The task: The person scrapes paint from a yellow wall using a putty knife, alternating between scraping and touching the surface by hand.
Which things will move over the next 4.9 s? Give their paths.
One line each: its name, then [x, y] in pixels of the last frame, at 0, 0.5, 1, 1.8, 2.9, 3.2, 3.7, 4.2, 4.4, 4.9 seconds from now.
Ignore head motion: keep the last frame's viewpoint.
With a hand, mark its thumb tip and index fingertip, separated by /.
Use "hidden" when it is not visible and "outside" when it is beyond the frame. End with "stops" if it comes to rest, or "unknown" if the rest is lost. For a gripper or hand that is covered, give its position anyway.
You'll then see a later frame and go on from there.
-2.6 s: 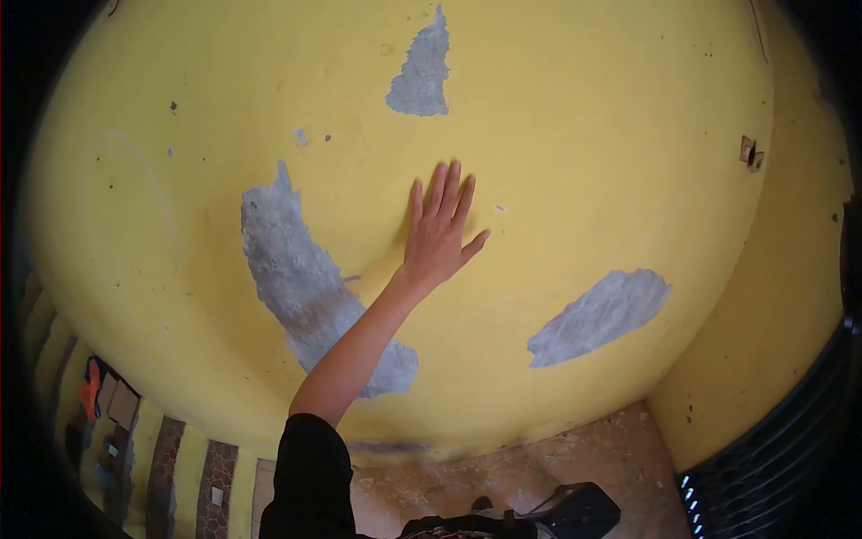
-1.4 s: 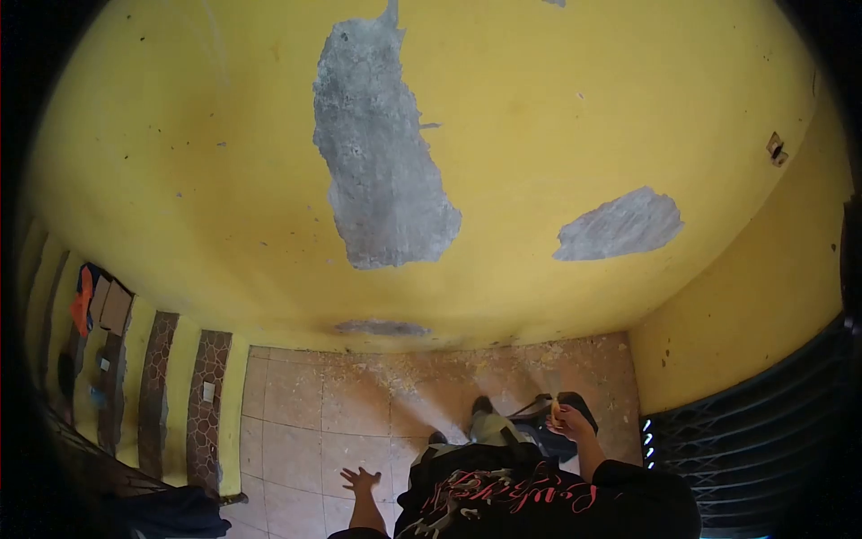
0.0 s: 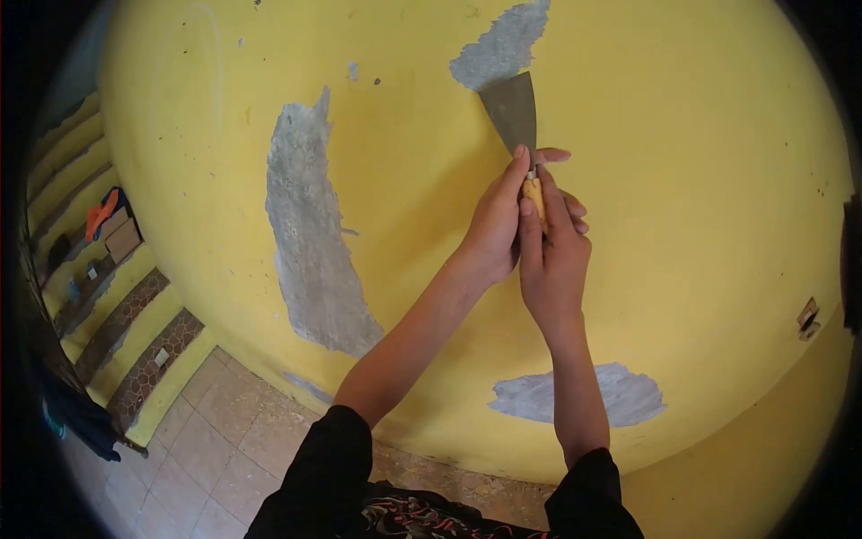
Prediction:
putty knife with wooden handle: [521, 137] [512, 119] [514, 107] [505, 100] [519, 99] [500, 91] [502, 95] [489, 86] stops
left hand: [516, 147]/[560, 164] [505, 129]/[561, 156] [508, 115]/[532, 131] [504, 105]/[528, 128] [507, 96]/[539, 118] [500, 92]/[534, 112] [487, 96]/[522, 118] [484, 92]/[518, 110] [485, 88]/[514, 107] [478, 92]/[508, 109]
right hand: [527, 205]/[540, 167] [527, 186]/[525, 145] [538, 177]/[534, 142] [533, 165]/[531, 133] [547, 148]/[538, 119] [534, 149]/[529, 124] [519, 152]/[515, 134] [509, 130]/[505, 127] [513, 142]/[505, 118] [501, 138]/[497, 119]

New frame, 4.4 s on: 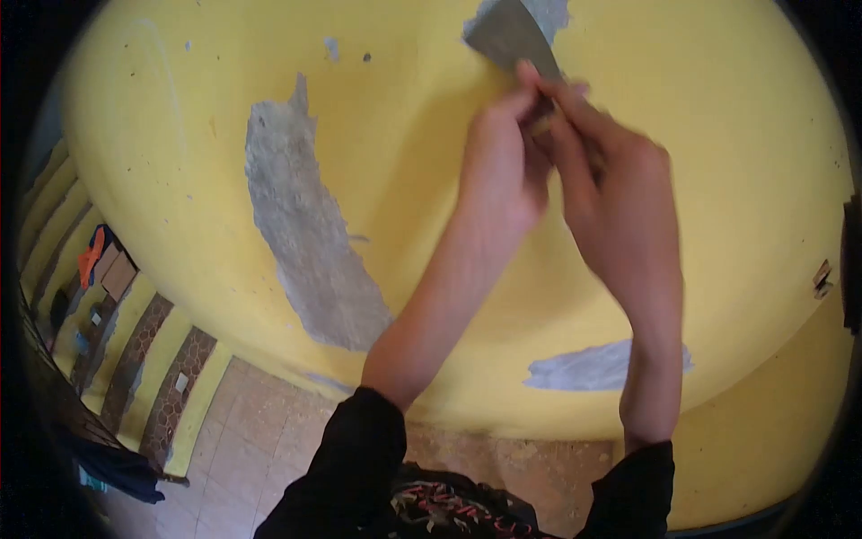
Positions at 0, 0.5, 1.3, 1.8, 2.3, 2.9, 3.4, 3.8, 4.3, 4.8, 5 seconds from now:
putty knife with wooden handle: [531, 54] [528, 54] [523, 52] [524, 49] [546, 52] [529, 45] [527, 34] [526, 30] [556, 37] [541, 14] [553, 18]
left hand: [517, 57]/[557, 81] [510, 63]/[550, 84] [505, 59]/[542, 82] [518, 57]/[552, 78] [539, 59]/[567, 76] [519, 60]/[547, 74] [521, 50]/[552, 73] [523, 46]/[554, 65] [538, 41]/[562, 60] [535, 29]/[561, 53] [541, 33]/[565, 56]
right hand: [571, 133]/[554, 99] [559, 130]/[544, 101] [539, 111]/[531, 85] [553, 120]/[543, 93] [567, 109]/[561, 82] [548, 121]/[539, 87] [549, 108]/[540, 75] [553, 105]/[544, 81] [574, 104]/[562, 75] [571, 85]/[554, 61] [578, 87]/[563, 60]

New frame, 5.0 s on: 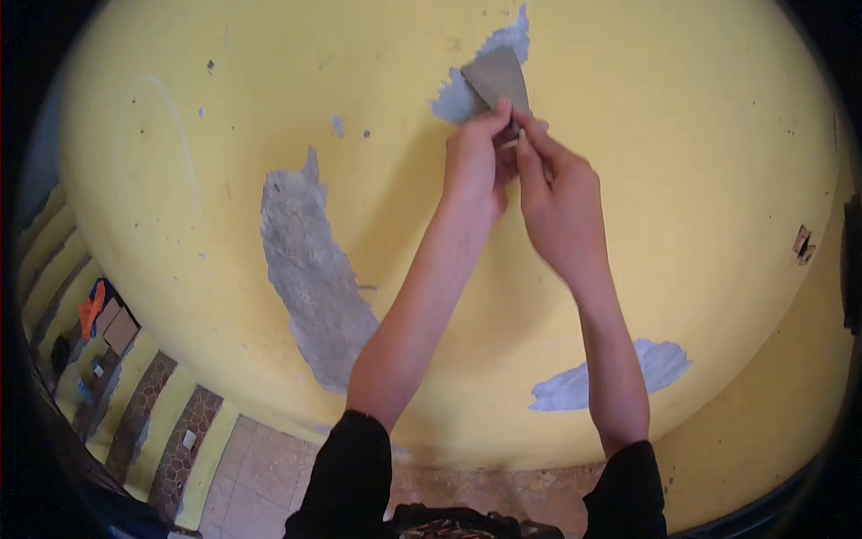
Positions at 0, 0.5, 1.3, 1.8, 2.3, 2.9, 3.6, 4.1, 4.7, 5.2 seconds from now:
putty knife with wooden handle: [506, 92] [510, 87] [501, 83] [522, 90] [517, 82] [512, 74] [518, 73] [528, 67] [532, 61] [553, 61]
left hand: [499, 103]/[520, 118] [505, 97]/[525, 111] [495, 94]/[516, 107] [511, 101]/[529, 107] [510, 85]/[532, 99] [503, 81]/[520, 94] [513, 76]/[528, 90] [521, 72]/[532, 85] [525, 68]/[540, 82] [535, 59]/[546, 73]
right hand: [528, 147]/[517, 125] [534, 142]/[523, 124] [531, 138]/[519, 112] [539, 140]/[524, 121] [545, 130]/[528, 116] [534, 127]/[518, 109] [541, 124]/[525, 106] [557, 111]/[541, 93] [559, 107]/[544, 89] [575, 97]/[550, 78]

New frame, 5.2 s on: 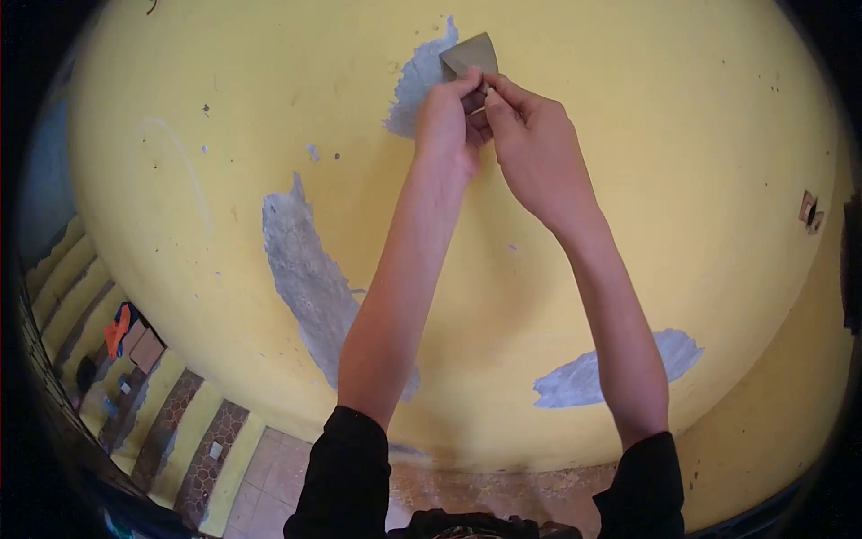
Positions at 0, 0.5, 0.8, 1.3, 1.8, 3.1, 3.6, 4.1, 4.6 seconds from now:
putty knife with wooden handle: [477, 63] [474, 59] [465, 54] [470, 57] [474, 52] [479, 36] [485, 84] [581, 310] [541, 405]
left hand: [466, 65]/[478, 75] [461, 59]/[472, 67] [455, 58]/[467, 67] [459, 57]/[472, 67] [469, 56]/[480, 64] [478, 46]/[495, 46] [481, 91]/[501, 100] [467, 163]/[419, 110] [464, 129]/[413, 64]
right hand: [492, 93]/[476, 79] [494, 86]/[473, 72] [485, 86]/[468, 72] [496, 91]/[476, 80] [502, 85]/[482, 78] [509, 69]/[495, 61] [521, 129]/[506, 102] [595, 341]/[588, 328] [558, 422]/[548, 417]

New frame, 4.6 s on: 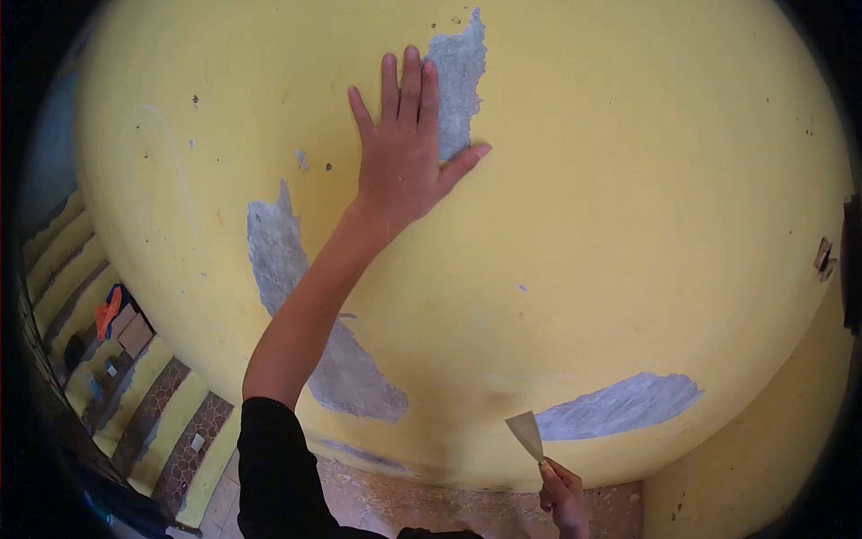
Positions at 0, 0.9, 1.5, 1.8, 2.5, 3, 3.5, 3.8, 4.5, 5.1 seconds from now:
putty knife with wooden handle: [533, 447] [502, 473] [495, 470] [501, 470] [504, 290] [478, 169] [455, 158] [443, 156] [441, 166] [430, 157]
left hand: [481, 148]/[425, 64] [417, 130]/[404, 71] [375, 366]/[364, 334] [347, 515]/[334, 495] [383, 439]/[357, 407] [529, 230]/[451, 143] [514, 234]/[425, 135] [508, 237]/[417, 134] [484, 235]/[411, 133] [461, 197]/[411, 125]
right hand: [549, 468]/[538, 460] [510, 498]/[508, 484] [494, 492]/[502, 480] [499, 492]/[505, 479] [525, 333]/[523, 296] [511, 202]/[506, 178] [484, 194]/[481, 167] [471, 191]/[471, 166] [459, 205]/[461, 172] [451, 195]/[455, 162]

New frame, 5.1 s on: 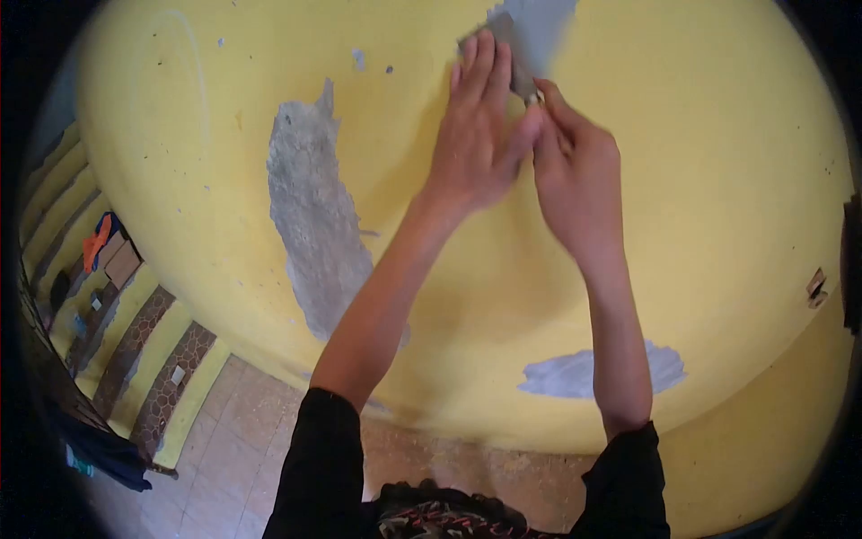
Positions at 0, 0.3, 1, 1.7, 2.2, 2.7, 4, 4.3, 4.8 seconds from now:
putty knife with wooden handle: [519, 75] [523, 81] [524, 83] [527, 90] [511, 77] [521, 83] [538, 65] [545, 62] [554, 55]
left hand: [547, 118]/[497, 43] [544, 113]/[498, 44] [530, 112]/[501, 49] [546, 128]/[513, 58] [534, 106]/[505, 42] [533, 116]/[515, 53] [558, 93]/[542, 40] [567, 96]/[548, 40] [586, 102]/[560, 42]
right hand: [538, 114]/[538, 88] [538, 118]/[541, 94] [539, 129]/[537, 102] [541, 132]/[543, 105] [528, 114]/[528, 89] [531, 124]/[534, 95] [559, 103]/[557, 78] [567, 100]/[564, 72] [584, 98]/[577, 73]

